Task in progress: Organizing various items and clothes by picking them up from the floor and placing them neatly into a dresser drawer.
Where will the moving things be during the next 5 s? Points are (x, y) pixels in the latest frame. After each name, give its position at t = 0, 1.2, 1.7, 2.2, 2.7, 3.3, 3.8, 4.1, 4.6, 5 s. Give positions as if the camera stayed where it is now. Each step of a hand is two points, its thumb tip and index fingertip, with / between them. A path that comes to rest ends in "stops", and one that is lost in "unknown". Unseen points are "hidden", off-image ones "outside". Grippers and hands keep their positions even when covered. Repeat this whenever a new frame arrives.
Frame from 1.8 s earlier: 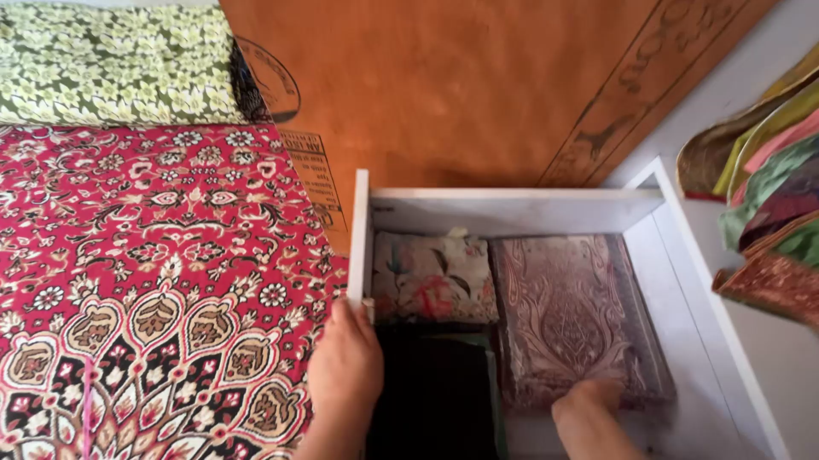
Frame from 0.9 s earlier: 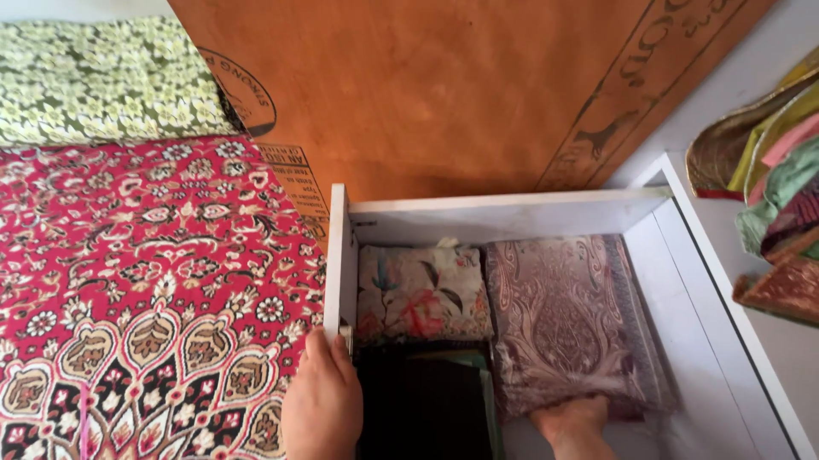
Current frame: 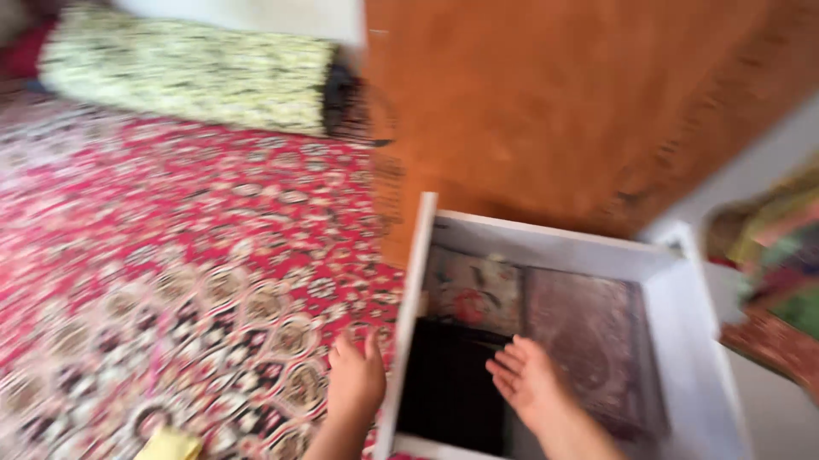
left hand: (372, 336)/(342, 334) outside outside outside outside outside outside outside outside outside
right hand: (519, 340)/(507, 349) outside outside outside outside outside outside outside outside outside

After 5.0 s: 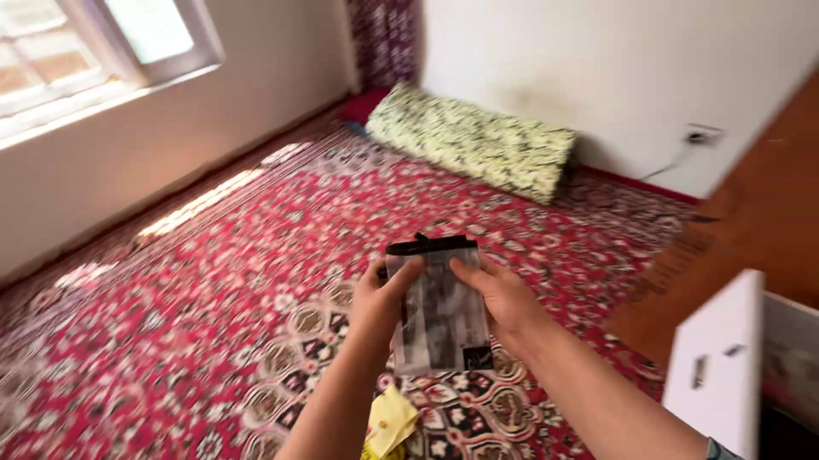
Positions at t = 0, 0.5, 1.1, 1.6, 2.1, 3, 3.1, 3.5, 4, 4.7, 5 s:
clear plastic pouch with black zip: (439, 307) (735, 412) outside outside outside outside outside outside outside outside outside
left hand: (417, 265)/(412, 262) (683, 329)/(666, 319) outside/(816, 354) (807, 413)/(768, 368) (798, 410)/(770, 357) (807, 422)/(771, 359) (807, 423)/(769, 362) outside outside outside outside
right hand: (457, 261)/(445, 257) (773, 341)/(736, 340) outside outside outside outside outside outside outside outside outside

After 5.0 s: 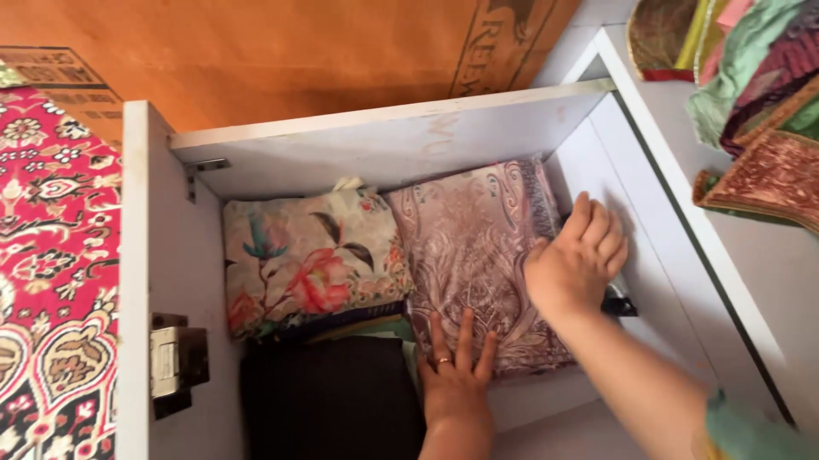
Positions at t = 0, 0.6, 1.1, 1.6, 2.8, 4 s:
clear plastic pouch with black zip: (612, 291) (592, 263) (615, 226) stops
left hand: (478, 390)/(493, 330) (485, 382)/(483, 333) (198, 338)/(235, 312) outside outside unknown
right hand: (544, 243)/(594, 211) (518, 266)/(561, 232) (295, 280)/(301, 242) outside outside unknown

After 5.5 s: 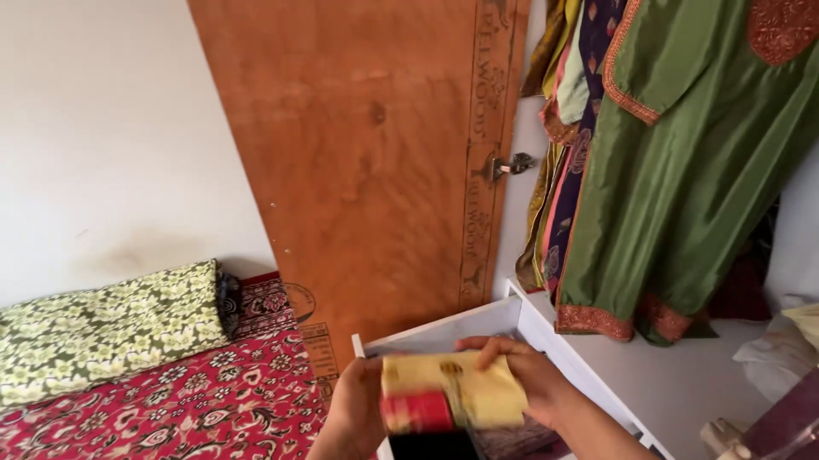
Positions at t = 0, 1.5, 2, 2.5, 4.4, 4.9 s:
pale yellow smiley bag with red patch: (452, 391) (524, 373) (518, 384) (511, 405) hidden hidden
left hand: (386, 361)/(415, 352) (501, 384)/(487, 358) (484, 406)/(474, 388) outside unknown
right hand: (485, 357)/(483, 365) (524, 384)/(511, 367) (527, 388)/(512, 370) (527, 408)/(523, 409) outside (432, 400)/(427, 402)

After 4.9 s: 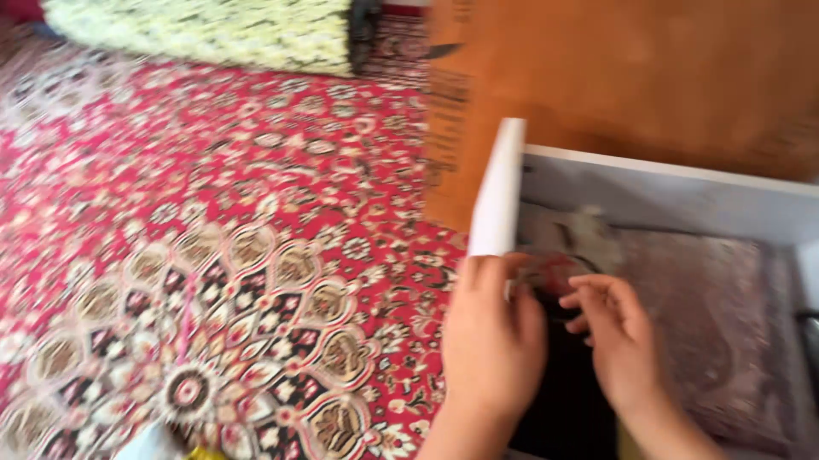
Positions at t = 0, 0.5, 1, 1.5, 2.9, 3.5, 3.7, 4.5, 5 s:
bright yellow bag with black lettering: (205, 455) (205, 455) (205, 455) (205, 455) (161, 442) outside outside outside outside
left hand: (525, 295)/(525, 269) (131, 424)/(120, 418) outside outside outside outside outside outside unknown
right hand: (587, 293)/(573, 286) (196, 436)/(200, 404) outside outside (134, 449)/(144, 443) outside outside unknown

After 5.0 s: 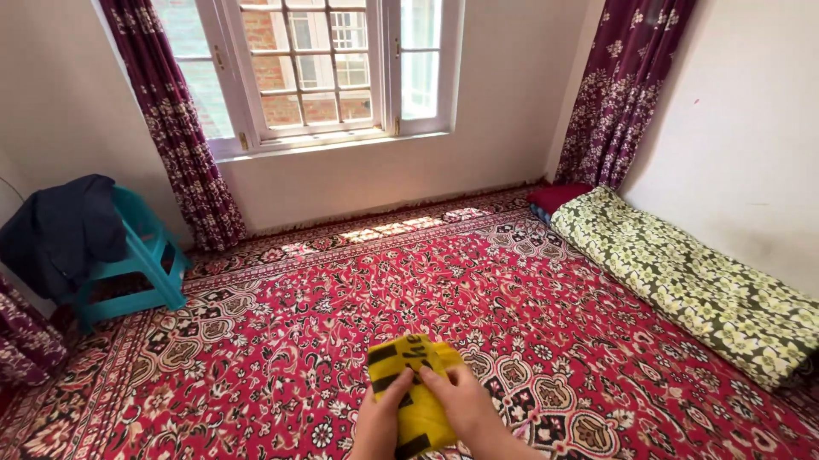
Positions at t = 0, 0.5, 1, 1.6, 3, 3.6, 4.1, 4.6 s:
bright yellow bag with black lettering: (416, 394) (423, 377) (425, 372) (436, 380) outside hidden hidden hidden
left hand: (403, 372)/(410, 364) (402, 363)/(398, 355) (397, 344)/(409, 337) (442, 357)/(443, 345) outside outside unknown
right hand: (432, 369)/(433, 375) (453, 356)/(450, 350) (417, 365)/(427, 348) (467, 360)/(493, 345) outside unknown

